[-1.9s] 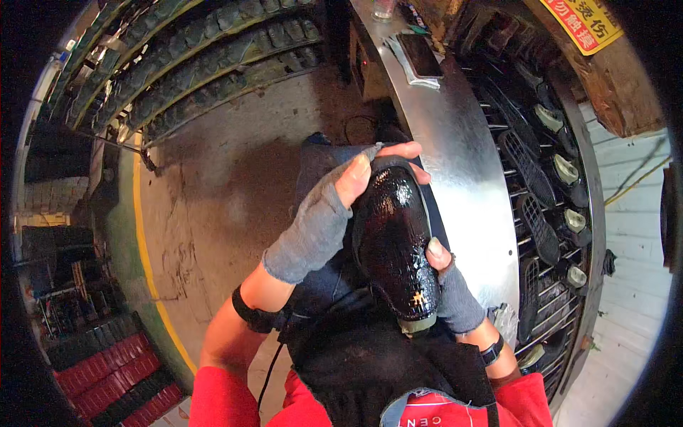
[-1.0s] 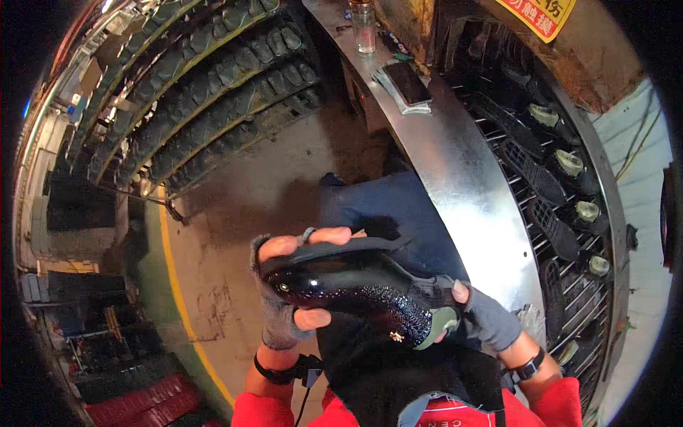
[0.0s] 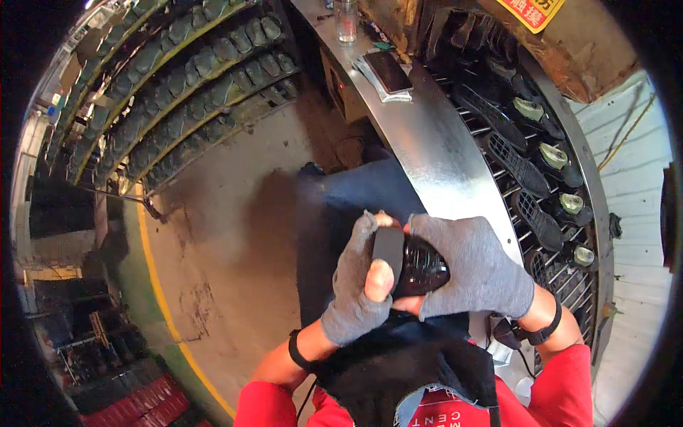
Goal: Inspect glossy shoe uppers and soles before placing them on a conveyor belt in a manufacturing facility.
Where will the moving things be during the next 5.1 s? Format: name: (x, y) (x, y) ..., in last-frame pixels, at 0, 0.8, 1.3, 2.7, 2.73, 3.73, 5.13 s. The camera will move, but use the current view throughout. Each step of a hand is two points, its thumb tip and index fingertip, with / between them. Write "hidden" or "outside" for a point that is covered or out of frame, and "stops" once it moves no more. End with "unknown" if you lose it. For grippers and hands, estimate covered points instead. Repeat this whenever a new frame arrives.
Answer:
glossy black shoe upper on a last: (423, 267) (364, 304) (358, 311) (361, 253) (359, 256) (326, 249) (580, 324)
black rubber shoe sole: (386, 256) (381, 310) (355, 313) (367, 201) (363, 199) (346, 271) (569, 321)
left hand: (391, 271)/(387, 232) (386, 247)/(402, 277) (371, 250)/(389, 260) (317, 250)/(349, 212) (315, 253)/(346, 213) (372, 207)/(347, 167) (370, 216)/(378, 217)
right hand: (407, 306)/(412, 238) (417, 349)/(434, 313) (462, 313)/(415, 283) (354, 281)/(375, 185) (350, 285)/(372, 187) (405, 253)/(392, 244) (563, 333)/(578, 325)

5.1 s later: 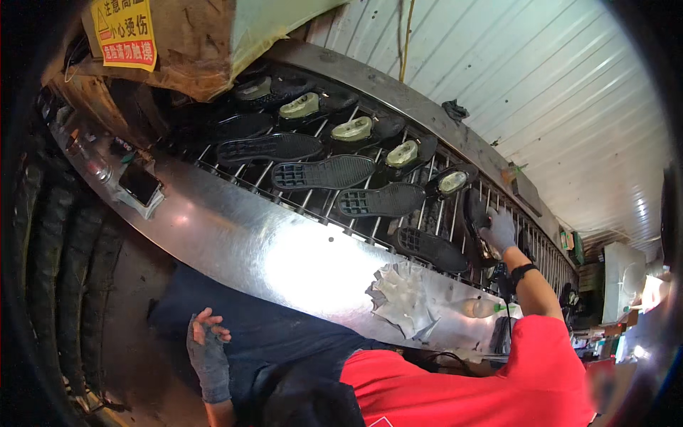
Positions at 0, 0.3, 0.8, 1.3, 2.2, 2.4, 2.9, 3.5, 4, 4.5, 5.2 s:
glossy black shoe upper on a last: (477, 222) (482, 244) (482, 244) (482, 244) hidden hidden hidden hidden hidden hidden hidden
glossy black shoe upper on a last: (450, 181) (450, 181) (453, 184) (462, 185) (219, 327) (221, 324) (186, 377) (196, 388) (182, 419) (205, 322) (190, 390)
black rubber shoe sole: (429, 250) (430, 252) (209, 316) (233, 321) (250, 335) (212, 324) (189, 342) (193, 320) (183, 381) (229, 312) (225, 352)
left hand: (194, 319)/(208, 310) (197, 325)/(214, 314) (197, 320)/(201, 311) (200, 334)/(198, 323) (193, 274)/(173, 257) (150, 296)/(155, 276) (117, 348)/(137, 301) (209, 397)/(145, 333) outside/(134, 397) (187, 375)/(163, 306) (197, 396)/(180, 352)
right hand: (474, 233)/(483, 213) (399, 253)/(405, 221) (447, 181)/(453, 188) (464, 174)/(459, 175) (243, 312)/(246, 327) (239, 300)/(236, 316) (217, 335)/(221, 352) (222, 348)/(237, 365) (233, 378)/(227, 364) (236, 338)/(203, 280) (227, 408)/(186, 359)

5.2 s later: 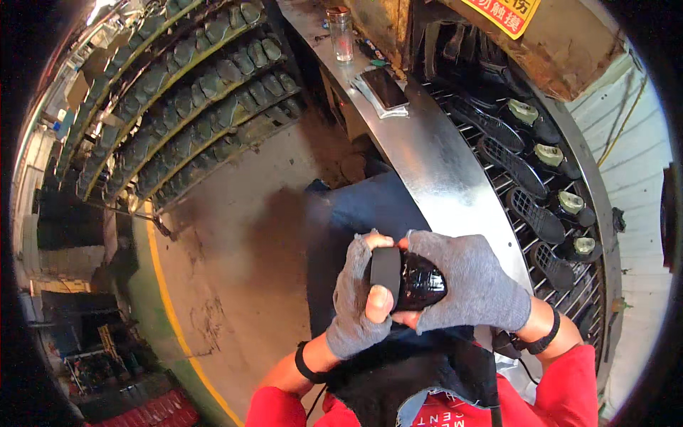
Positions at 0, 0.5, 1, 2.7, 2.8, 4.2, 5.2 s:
glossy black shoe upper on a last: (420, 282) (434, 324) (444, 348) (382, 258) (387, 253) (380, 208) (589, 328)
black rubber shoe sole: (385, 272) (393, 329) (412, 358) (337, 237) (342, 237) (349, 204) (585, 321)
black rubber shoe sole: (552, 266) (552, 266) (552, 266) (552, 266) (552, 266) (552, 266) (551, 291)
left hand: (396, 291)/(381, 244) (382, 274)/(397, 294) (397, 311)/(414, 292) (321, 246)/(315, 206) (310, 241)/(325, 190) (350, 241)/(352, 225) (364, 231)/(373, 232)
right hand: (405, 318)/(409, 254) (425, 365)/(427, 292) (420, 379)/(416, 310) (390, 252)/(375, 214) (400, 237)/(372, 217) (387, 222)/(385, 230) (553, 313)/(570, 289)

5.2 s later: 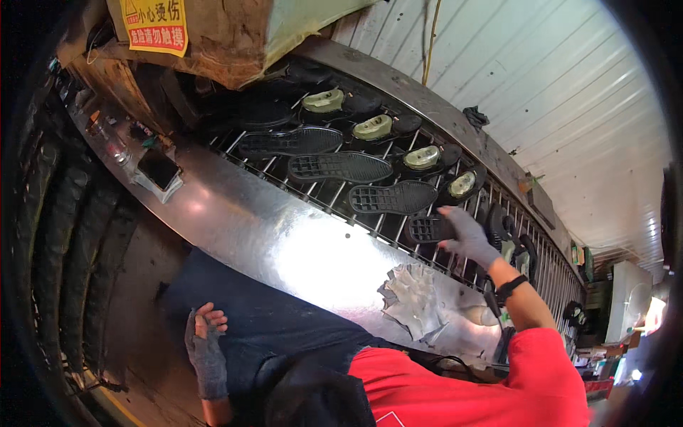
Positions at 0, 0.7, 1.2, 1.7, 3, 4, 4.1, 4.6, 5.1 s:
glossy black shoe upper on a last: (463, 185) (473, 190) (467, 205) (232, 356) (226, 355) (200, 399) (213, 383) (253, 328) (266, 382)
black rubber shoe sole: (431, 228) (231, 308) (236, 326) (236, 326) (186, 366) (156, 373) (170, 359) (219, 343) (251, 376)
left hand: (198, 314)/(211, 306) (237, 319)/(235, 299) (200, 331)/(196, 318) (165, 348)/(170, 291) (137, 355)/(157, 299) outside/(123, 385) outside/(138, 381) (200, 349)/(199, 320) (247, 407)/(207, 358)
right hand: (450, 244)/(452, 213) (475, 179)/(468, 181) (476, 201)/(468, 197) (264, 353)/(253, 330) (239, 327)/(235, 338) (262, 345)/(253, 339) (259, 312)/(257, 313) (262, 373)/(224, 317) (280, 420)/(234, 358)

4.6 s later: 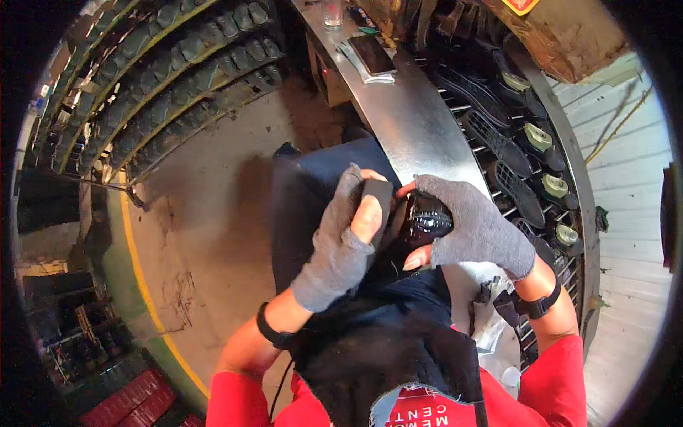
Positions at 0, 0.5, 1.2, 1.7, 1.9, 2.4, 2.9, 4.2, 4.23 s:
glossy black shoe upper on a last: (425, 226) (403, 280) (424, 308) (404, 284) (394, 238) (343, 211) (344, 220) (363, 183) (360, 176)
black rubber shoe sole: (374, 219) (368, 269) (386, 315) (362, 298) (351, 252) (378, 195) (358, 167) (337, 205) (332, 198)
left hand: (374, 208)/(375, 185) (385, 293)/(365, 221) (370, 238)/(383, 270) (346, 221)/(372, 219) (323, 173)/(346, 211) (296, 159)/(344, 167) (298, 203)/(338, 181) (325, 142)/(306, 116) (316, 142)/(304, 121)
right hand: (410, 270)/(407, 199) (383, 327)/(392, 240) (398, 352)/(414, 304) (485, 251)/(401, 245) (449, 184)/(381, 206) (338, 367)/(327, 323) (363, 242)/(382, 167) (378, 199)/(366, 195) (374, 192)/(361, 186)

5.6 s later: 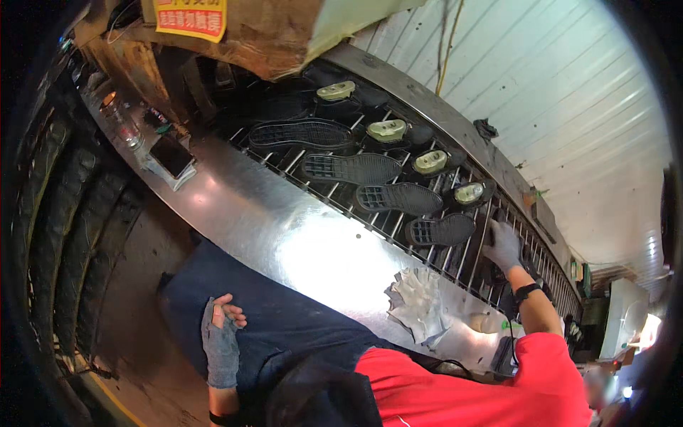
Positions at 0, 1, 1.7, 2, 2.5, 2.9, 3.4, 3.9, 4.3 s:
glossy black shoe upper on a last: (472, 193) (476, 198) (243, 338) (240, 341) (246, 320) (216, 357) (211, 375) (221, 394) (195, 403)
black rubber shoe sole: (440, 230) (253, 309) (258, 371) (243, 351) (203, 323) (194, 332) (201, 301) (211, 324) (169, 355)
left hand: (214, 304)/(229, 296) (251, 320)/(268, 319) (191, 299)/(190, 266) (164, 302)/(202, 269) (136, 288)/(159, 254) (129, 318)/(163, 269) (224, 392)/(164, 295) (234, 403)/(175, 339) outside/(120, 385)
right hand: (484, 247)/(491, 225) (480, 179)/(467, 186) (306, 347)/(278, 296) (266, 324)/(263, 337) (271, 288)/(254, 306) (253, 311)/(241, 325) (255, 333)/(249, 342) (250, 368)/(256, 364) (290, 331)/(271, 347)

